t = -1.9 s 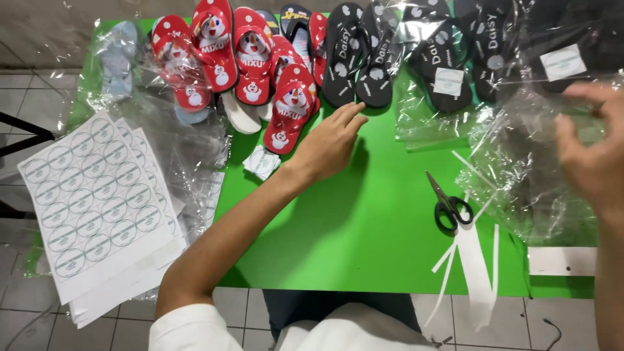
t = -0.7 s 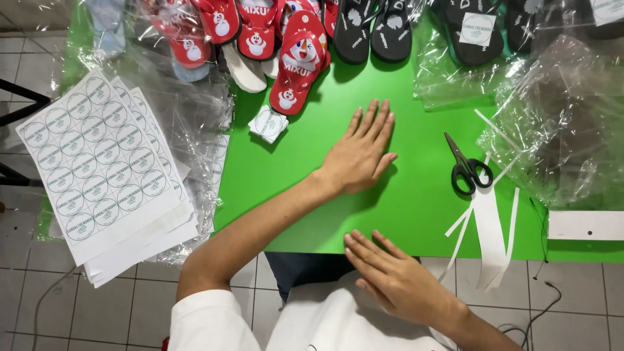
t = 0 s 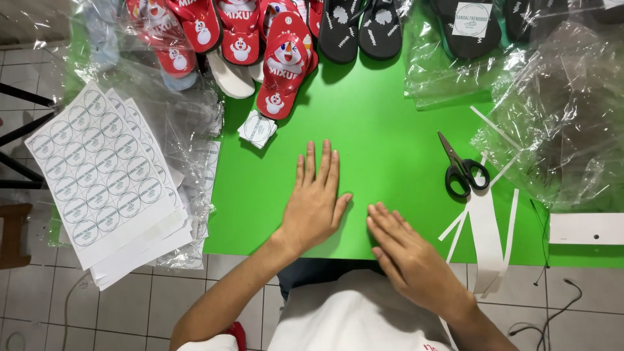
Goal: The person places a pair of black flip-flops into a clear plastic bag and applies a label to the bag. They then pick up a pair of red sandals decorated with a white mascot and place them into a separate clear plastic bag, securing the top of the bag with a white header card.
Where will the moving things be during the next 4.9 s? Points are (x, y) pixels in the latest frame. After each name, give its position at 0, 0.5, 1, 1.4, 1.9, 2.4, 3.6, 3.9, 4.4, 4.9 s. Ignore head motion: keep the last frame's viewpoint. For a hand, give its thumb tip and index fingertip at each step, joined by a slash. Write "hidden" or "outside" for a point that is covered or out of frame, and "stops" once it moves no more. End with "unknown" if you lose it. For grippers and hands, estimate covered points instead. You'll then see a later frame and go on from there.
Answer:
white backing paper strips: (485, 230) (485, 230) (485, 230) (481, 235) (515, 215) (528, 232) stops
left hand: (353, 193)/(340, 152) (325, 201)/(319, 165) (378, 232)/(355, 183) (422, 239)/(407, 188) (448, 242)/(434, 193) (441, 231)/(456, 180) (326, 230)/(380, 174) (326, 206)/(287, 167) (383, 209)/(340, 164) (433, 234)/(432, 187)
right hand: (374, 252)/(367, 218) (385, 251)/(367, 225) (396, 229)/(396, 190) (460, 230)/(446, 205) (471, 241)/(464, 219) (472, 252)/(472, 217) (389, 201)/(395, 152) (359, 234)/(352, 194) (424, 220)/(420, 188) (474, 231)/(465, 214)

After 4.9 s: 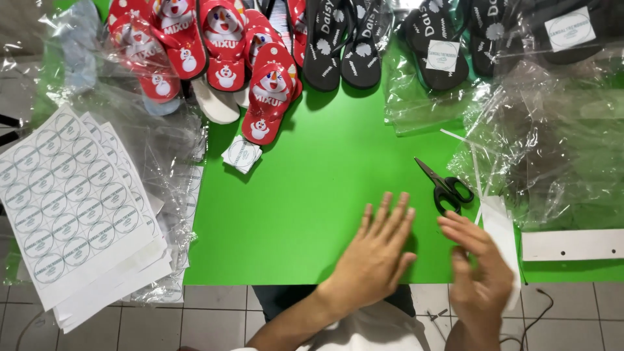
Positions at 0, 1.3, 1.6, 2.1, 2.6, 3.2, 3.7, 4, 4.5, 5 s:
red mascot sandal: (178, 32) (178, 32) (178, 32) (178, 32) (178, 32) (178, 32) (166, 28) (174, 24) (205, 3) (311, 181)
red mascot sandal: (268, 94) (268, 94) (268, 94) (268, 94) (268, 94) (269, 88) (245, 27) (236, 23) (263, 4) (358, 198)
left hand: (414, 254)/(411, 208) (365, 259)/(351, 211) (331, 246)/(315, 203) (362, 255)/(346, 207) (310, 240)/(314, 211) (267, 91)/(246, 89) (215, 8)/(207, 15) outside/(195, 5) outside (352, 189)/(334, 192)
right hand: (452, 251)/(442, 234) (377, 244)/(390, 197) (388, 238)/(378, 213) (369, 216)/(377, 176) (367, 233)/(352, 209) (331, 253)/(333, 207) (333, 254)/(336, 207) (333, 253)/(337, 206) (334, 253)/(339, 207) (371, 231)/(398, 183)

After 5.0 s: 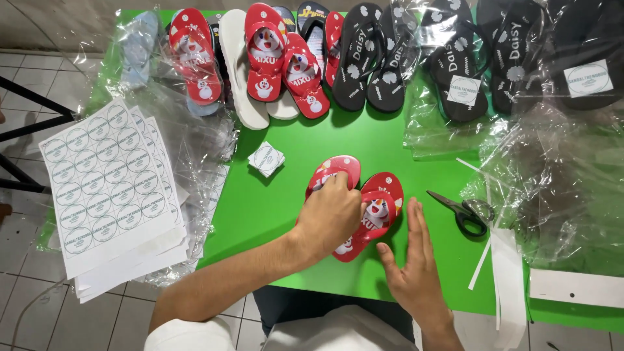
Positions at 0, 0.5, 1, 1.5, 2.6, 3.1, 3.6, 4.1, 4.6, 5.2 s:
red mascot sandal: (330, 190) (329, 200) (331, 213) (332, 216) (339, 211) (336, 212) (317, 209) (296, 211) (321, 214) (341, 213)
left hand: (366, 205)/(349, 206) (332, 211)/(321, 180) (329, 231)/(313, 196) (335, 233)/(317, 201) (344, 224)/(343, 177) (334, 212)/(332, 172) (305, 196)/(308, 177) (292, 177)/(321, 177) (306, 194)/(316, 178) (333, 211)/(328, 179)
right hand: (381, 245)/(411, 203) (378, 240)/(410, 202) (382, 240)/(409, 200) (375, 239)/(395, 200) (368, 224)/(370, 186) (388, 219)/(401, 175) (420, 232)/(427, 208) (418, 233)/(424, 211) (417, 234)/(422, 214) (404, 245)/(408, 220)

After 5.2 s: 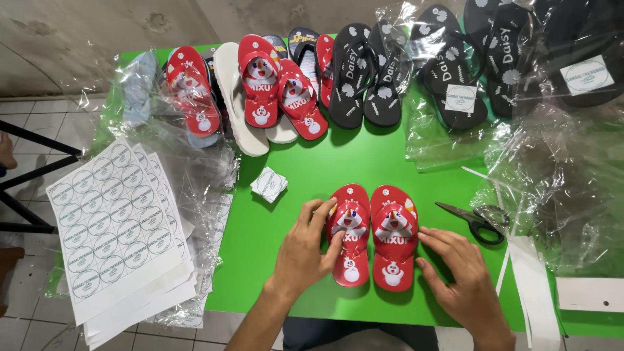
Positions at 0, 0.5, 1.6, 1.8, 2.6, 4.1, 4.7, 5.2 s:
thin black tie string: hidden hidden (549, 283) (549, 283) (548, 287) (557, 289) (539, 280) (532, 279)
left hand: (342, 233)/(334, 201) (343, 264)/(323, 217) (340, 278)/(318, 240) (338, 278)/(317, 240) (338, 280)/(320, 243) stops
right hand: (419, 263)/(420, 236) (415, 272)/(421, 241) (595, 309)/(601, 311) (599, 294)/(612, 287) (555, 308)/(551, 315) (566, 305)/(569, 309) (549, 305)/(550, 293) (557, 311)/(552, 301)

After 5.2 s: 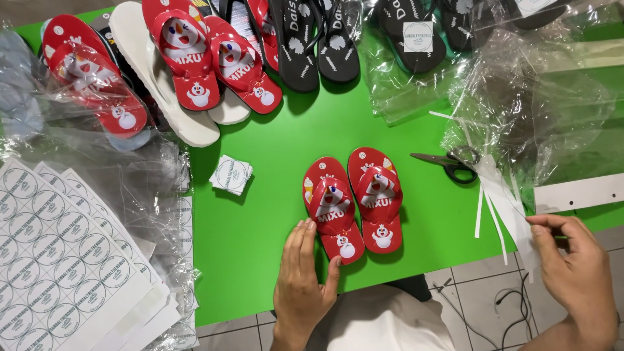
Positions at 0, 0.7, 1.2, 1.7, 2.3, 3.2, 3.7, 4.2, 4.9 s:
white backing paper strips: (507, 207) (482, 193) (488, 218) stops
thin black tie string: (515, 207) (427, 216) (407, 247) (405, 250) (385, 246) (375, 248) (375, 241) (382, 225) (362, 198)
left hand: (338, 257)/(313, 226) (334, 258)/(311, 232) (378, 261)/(378, 245) (397, 260)/(397, 251) (381, 248)/(378, 239) (358, 245)/(362, 246) (349, 262)/(350, 264) (378, 256)/(370, 258) (347, 208)/(346, 198)
right hand: (538, 229)/(532, 222) (451, 221)/(447, 218) (426, 246)/(421, 245) (415, 261)/(411, 240) (393, 246)/(395, 246) (386, 248)/(388, 247) (404, 222)/(404, 219) (395, 203)/(395, 203) (372, 194)/(367, 192)

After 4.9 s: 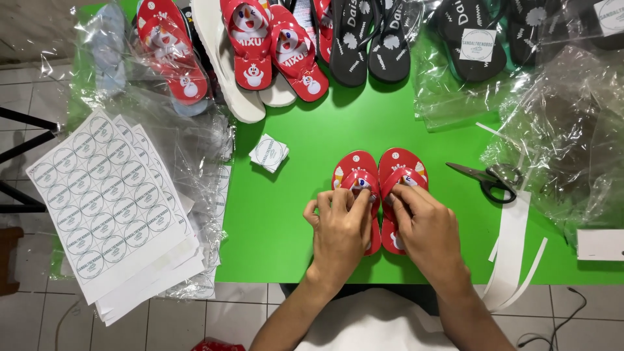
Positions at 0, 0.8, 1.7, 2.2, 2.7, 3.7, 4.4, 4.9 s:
thin black tie string: (381, 198) (385, 209) (389, 215) stops
left hand: (365, 205)/(366, 195) (370, 214)/(370, 210) (387, 224)/(382, 213) (382, 220)/(384, 218) (382, 220)/(381, 219) (383, 222)/(380, 225) (382, 221)/(381, 221) (380, 220)/(379, 219)
right hand: (393, 197)/(389, 194) (397, 216)/(395, 210) (400, 220)/(409, 207) (398, 226)/(400, 216) (394, 227)/(399, 217) (390, 230)/(398, 223) (389, 227)/(392, 220) (391, 227)/(394, 219)

